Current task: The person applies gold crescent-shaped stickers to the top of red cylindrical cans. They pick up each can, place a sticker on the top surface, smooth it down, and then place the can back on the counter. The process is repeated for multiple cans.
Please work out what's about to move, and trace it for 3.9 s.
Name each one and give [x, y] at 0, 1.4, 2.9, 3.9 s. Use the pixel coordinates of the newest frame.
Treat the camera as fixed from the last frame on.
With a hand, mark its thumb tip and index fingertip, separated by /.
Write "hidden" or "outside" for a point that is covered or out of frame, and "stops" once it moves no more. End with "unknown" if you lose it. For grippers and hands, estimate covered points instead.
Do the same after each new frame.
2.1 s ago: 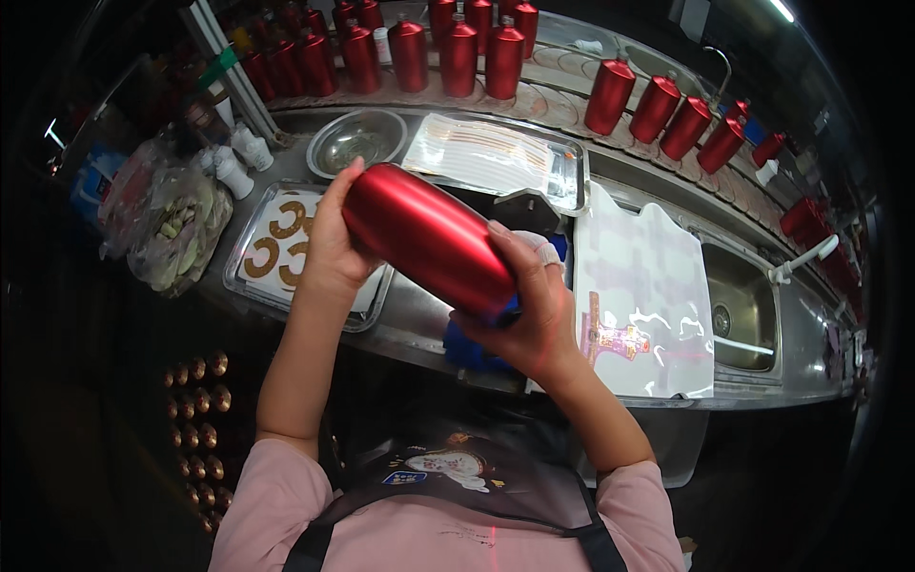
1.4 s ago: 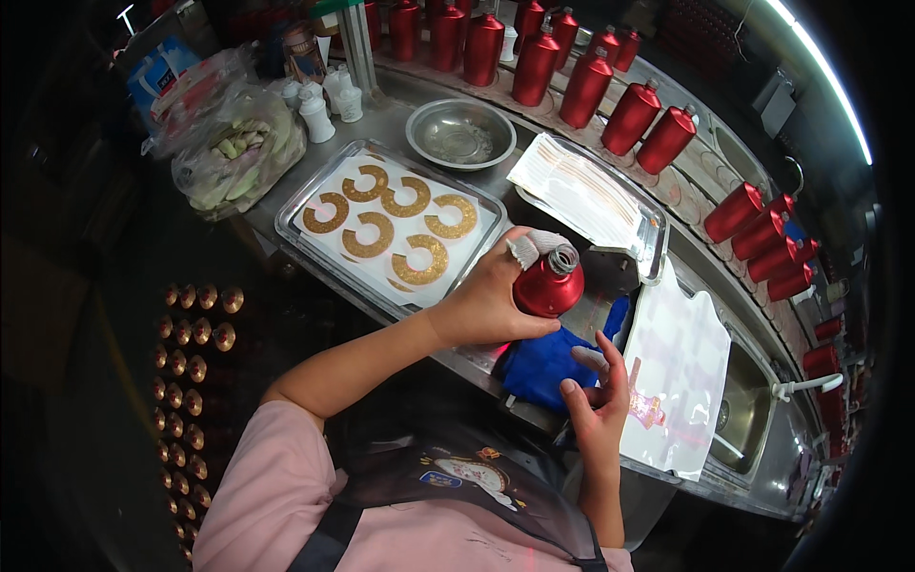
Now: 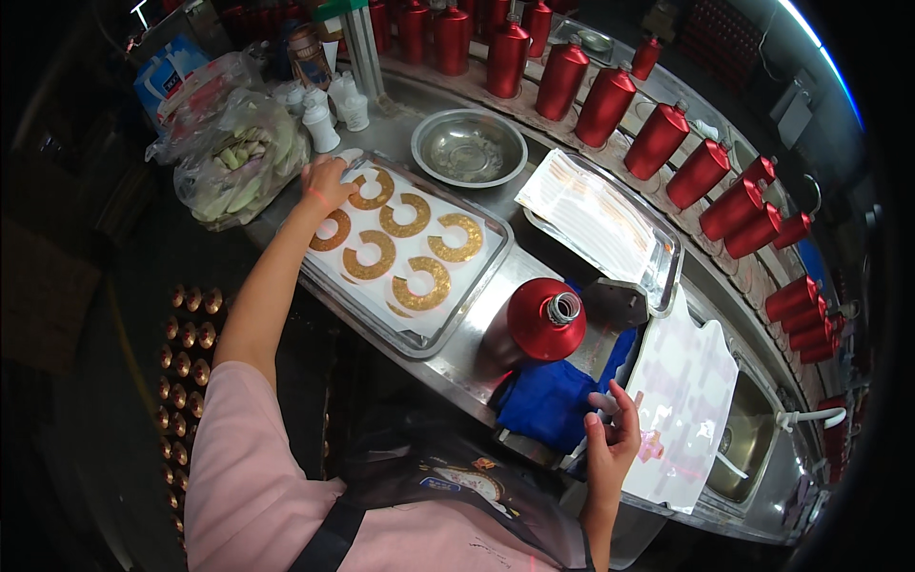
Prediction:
red metal bottle: [538, 323] [538, 323] [526, 280] [530, 281]
gold crescent sticker: [372, 187] [413, 302] [543, 293] [542, 293]
left hand: [358, 188]/[348, 168] [401, 274]/[408, 212] [510, 283]/[511, 230] [510, 282]/[519, 236]
right hand: [587, 417]/[613, 383] [441, 358]/[438, 337] [539, 300]/[594, 245] [547, 292]/[585, 242]

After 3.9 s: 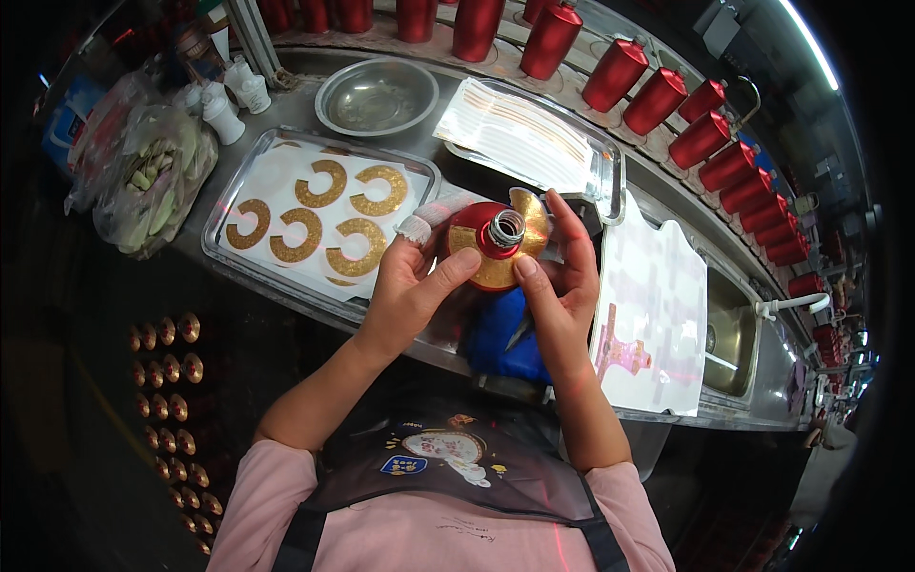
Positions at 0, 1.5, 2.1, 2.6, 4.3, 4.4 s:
red metal bottle: [490, 246] [487, 242] [490, 240] [484, 235] [458, 251] [460, 253]
gold crescent sticker: [508, 257] [495, 251] [499, 246] [495, 249] [488, 276] [489, 276]
left hand: [473, 257]/[472, 200] [467, 261]/[464, 196] [476, 302]/[457, 226] [464, 299]/[456, 235] [489, 331]/[475, 214] [490, 336]/[478, 218]
right hand: [516, 259]/[549, 195] [496, 261]/[542, 191] [497, 256]/[541, 189] [500, 249]/[535, 187] [518, 272]/[551, 190] [519, 273]/[553, 191]

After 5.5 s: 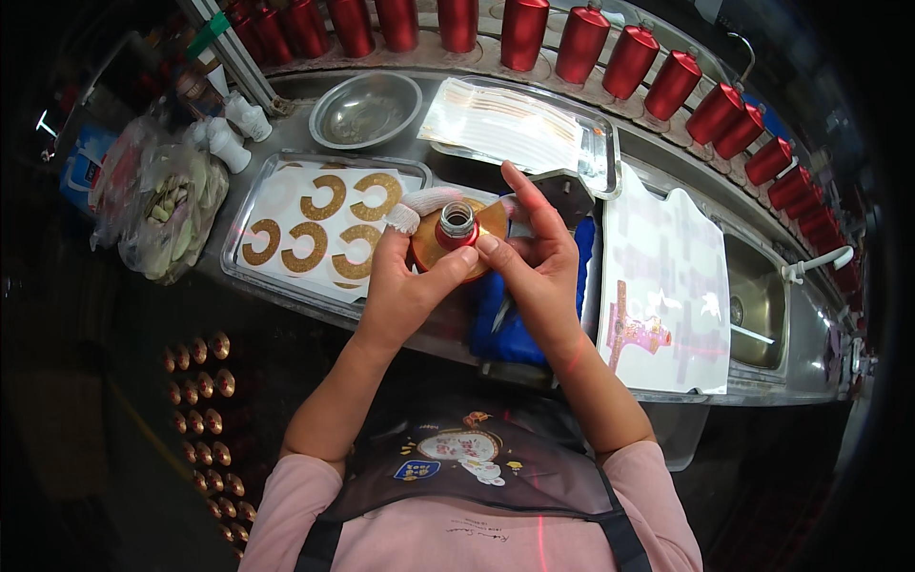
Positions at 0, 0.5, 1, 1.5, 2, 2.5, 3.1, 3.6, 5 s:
gold crescent sticker: [460, 240] [455, 246] [445, 250] [450, 249] [448, 248] [448, 248] [445, 256] [451, 258] [467, 255]
black plastic scraper: hidden hidden hidden hidden hidden hidden [504, 285] [536, 229] [471, 289]
left hand: [470, 254]/[456, 199] [447, 251]/[453, 175] [447, 257]/[453, 201] [449, 260]/[454, 203] [447, 258]/[452, 205] [452, 257]/[456, 205] [463, 302]/[447, 204] [463, 301]/[451, 209] [494, 275]/[439, 211]
right hand: [480, 243]/[507, 166] [487, 248]/[508, 182] [465, 230]/[465, 205] [472, 258]/[476, 221] [466, 241]/[468, 217] [472, 242]/[469, 220] [495, 274]/[511, 246] [516, 222]/[534, 202] [478, 308]/[452, 298]

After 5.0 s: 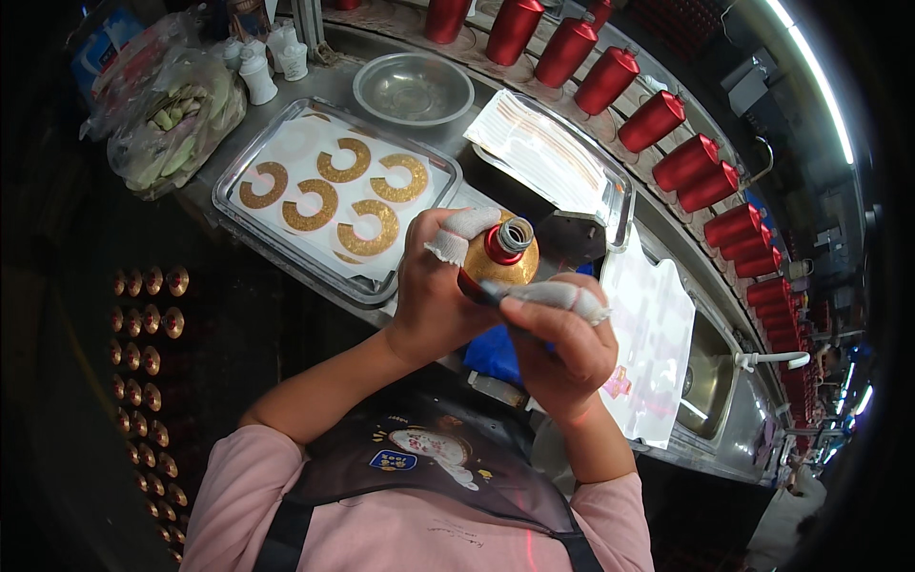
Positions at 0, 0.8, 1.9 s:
black plastic scraper: [512, 297] [526, 300] [528, 309]
left hand: [516, 290]/[493, 215] [507, 307]/[508, 222] [516, 302]/[505, 223]
right hand: [506, 317]/[498, 302] [512, 305]/[516, 292] [510, 310]/[518, 301]

